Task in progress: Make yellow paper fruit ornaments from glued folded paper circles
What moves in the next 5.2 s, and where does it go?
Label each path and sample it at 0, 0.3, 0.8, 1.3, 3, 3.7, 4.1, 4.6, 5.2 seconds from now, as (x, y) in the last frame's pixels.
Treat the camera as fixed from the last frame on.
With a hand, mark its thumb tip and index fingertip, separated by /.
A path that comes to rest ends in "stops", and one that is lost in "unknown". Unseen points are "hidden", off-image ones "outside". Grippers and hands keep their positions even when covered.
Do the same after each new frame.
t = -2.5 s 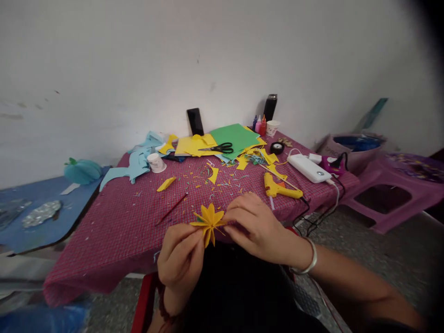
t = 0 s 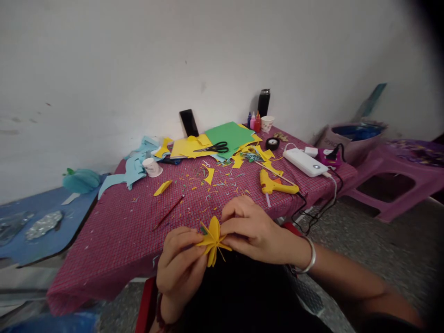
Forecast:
yellow paper fruit ornament: (214, 241) (215, 249) (215, 248) (201, 244) (137, 136) (193, 182) (178, 201) (181, 226) (194, 239)
black-handled scissors: (213, 148) (213, 148) (213, 148) (213, 148) (213, 148) (211, 152) (204, 146) (215, 202) (202, 210)
left hand: (201, 245)/(204, 253) (205, 248)/(209, 257) (207, 244)/(211, 246) (199, 239)/(196, 242) (139, 138)/(137, 138) (189, 176)/(187, 179) (173, 199)/(170, 206) (174, 225)/(172, 228) (192, 238)/(189, 240)
right hand: (222, 237)/(221, 239) (219, 240)/(222, 245) (216, 238)/(220, 246) (215, 238)/(220, 242) (248, 175)/(248, 179) (217, 151)/(216, 147) (210, 155)/(201, 142) (230, 227)/(213, 192) (210, 253)/(199, 201)

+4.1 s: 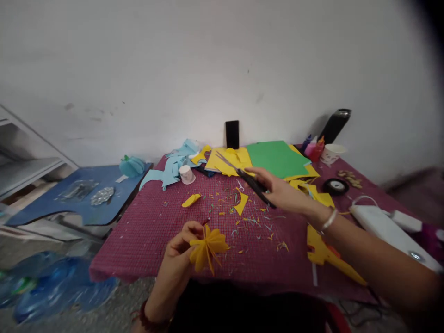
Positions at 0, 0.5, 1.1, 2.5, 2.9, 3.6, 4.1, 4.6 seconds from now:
yellow paper fruit ornament: (207, 247) (204, 276) (217, 323) (223, 318) (228, 312) (217, 312) (202, 306) (209, 304)
black-handled scissors: (247, 179) (249, 269) (236, 296) (241, 291) (244, 309) (239, 287) (253, 311) (251, 313)
left hand: (203, 245)/(197, 249) (197, 272)/(194, 275) (214, 311)/(210, 308) (221, 303)/(218, 298) outside/(213, 306) (222, 302)/(221, 292) (206, 299)/(210, 293) (212, 300)/(216, 294)
right hand: (252, 191)/(245, 171) (261, 312)/(249, 251) outside/(233, 274) (234, 312)/(240, 279) (239, 311)/(247, 287) (232, 322)/(236, 266) outside/(245, 292) outside/(243, 306)

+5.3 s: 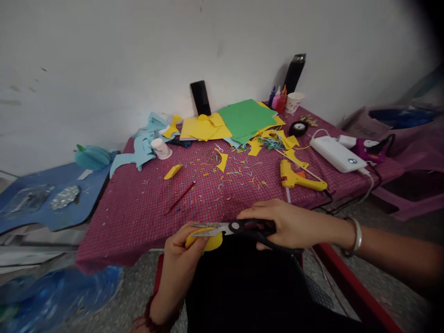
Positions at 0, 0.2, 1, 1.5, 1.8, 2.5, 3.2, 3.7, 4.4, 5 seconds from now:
yellow paper fruit ornament: (206, 240) (207, 241) (211, 242) (217, 247) (215, 248) (216, 248) (219, 251) (220, 252) (222, 261) (224, 264)
black-handled scissors: (244, 229) (244, 230) (247, 231) (247, 236) (246, 235) (243, 237) (244, 237) (244, 236) (245, 240) (246, 241)
left hand: (208, 233)/(210, 230) (208, 232)/(208, 228) (211, 235)/(211, 231) (216, 238)/(214, 237) (216, 236)/(213, 235) (217, 235)/(217, 234) (220, 238)/(220, 232) (218, 238)/(218, 236) (219, 242)/(221, 250) (226, 248)/(227, 249)
right hand: (256, 249)/(237, 230) (256, 246)/(237, 228) (260, 249)/(240, 230) (258, 258)/(239, 233) (255, 261)/(237, 233) (251, 262)/(233, 227) (255, 263)/(235, 232) (253, 261)/(237, 232) (257, 258)/(236, 230) (259, 257)/(237, 231)

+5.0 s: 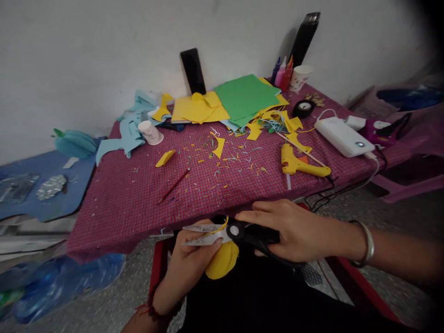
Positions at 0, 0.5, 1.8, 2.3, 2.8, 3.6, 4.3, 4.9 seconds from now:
yellow paper fruit ornament: (220, 256) (215, 251) (199, 207) (206, 212) (203, 214) (207, 217) (204, 209) (210, 222)
black-handled scissors: (244, 234) (242, 218) (235, 148) stops
left hand: (222, 239)/(223, 240) (219, 232)/(220, 239) (165, 238)/(195, 196) (182, 217)/(183, 198) (175, 213)/(182, 217) (188, 220)/(196, 224) (195, 211)/(203, 215) (204, 212)/(208, 223)
right hand: (257, 248)/(234, 221) (253, 221)/(234, 203) (213, 219)/(209, 214) (212, 210)/(215, 210) (214, 213)/(211, 217) (233, 213)/(227, 217) (213, 208)/(213, 213) (209, 217)/(222, 219)

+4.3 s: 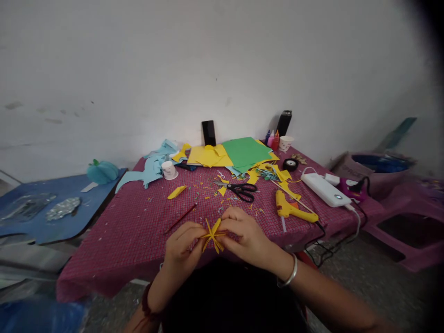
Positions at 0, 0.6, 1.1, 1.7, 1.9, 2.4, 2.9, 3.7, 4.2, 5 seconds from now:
yellow paper fruit ornament: (212, 235) (216, 247) (219, 238) (217, 238) (216, 238) (216, 237) (218, 243) (223, 233) (218, 238) (218, 233)
left hand: (205, 235)/(211, 239) (212, 237)/(214, 248) (200, 238)/(201, 235) (213, 239)/(211, 250) (211, 239)/(208, 249) (210, 238)/(208, 249) (213, 242)/(216, 252) (215, 243)/(217, 247) (214, 238)/(212, 251) (212, 236)/(216, 246)
right hand: (219, 235)/(219, 239) (215, 242)/(226, 247) (221, 236)/(229, 240) (224, 234)/(218, 230) (228, 233)/(222, 238) (224, 237)/(223, 240) (223, 240)/(226, 252) (228, 229)/(232, 240) (226, 233)/(222, 230) (226, 236)/(222, 239)

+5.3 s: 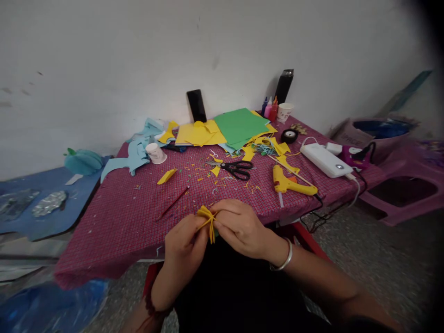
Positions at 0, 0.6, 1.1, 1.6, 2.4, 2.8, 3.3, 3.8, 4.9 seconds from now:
yellow paper fruit ornament: (209, 222) (213, 213) (210, 213) (205, 218) (204, 207) (202, 210) (187, 205) (193, 205) (202, 219)
left hand: (204, 224)/(209, 225) (210, 231)/(203, 223) (202, 222)/(206, 225) (200, 225)/(206, 231) (194, 217)/(197, 222) (197, 220)/(201, 227) (184, 204)/(180, 211) (191, 207)/(187, 206) (193, 226)/(202, 226)
right hand: (216, 224)/(214, 232) (220, 214)/(220, 224) (217, 218)/(218, 226) (212, 222)/(211, 228) (212, 213)/(210, 218) (209, 219)/(206, 222) (219, 203)/(211, 201) (207, 203)/(205, 208) (210, 218)/(209, 223)

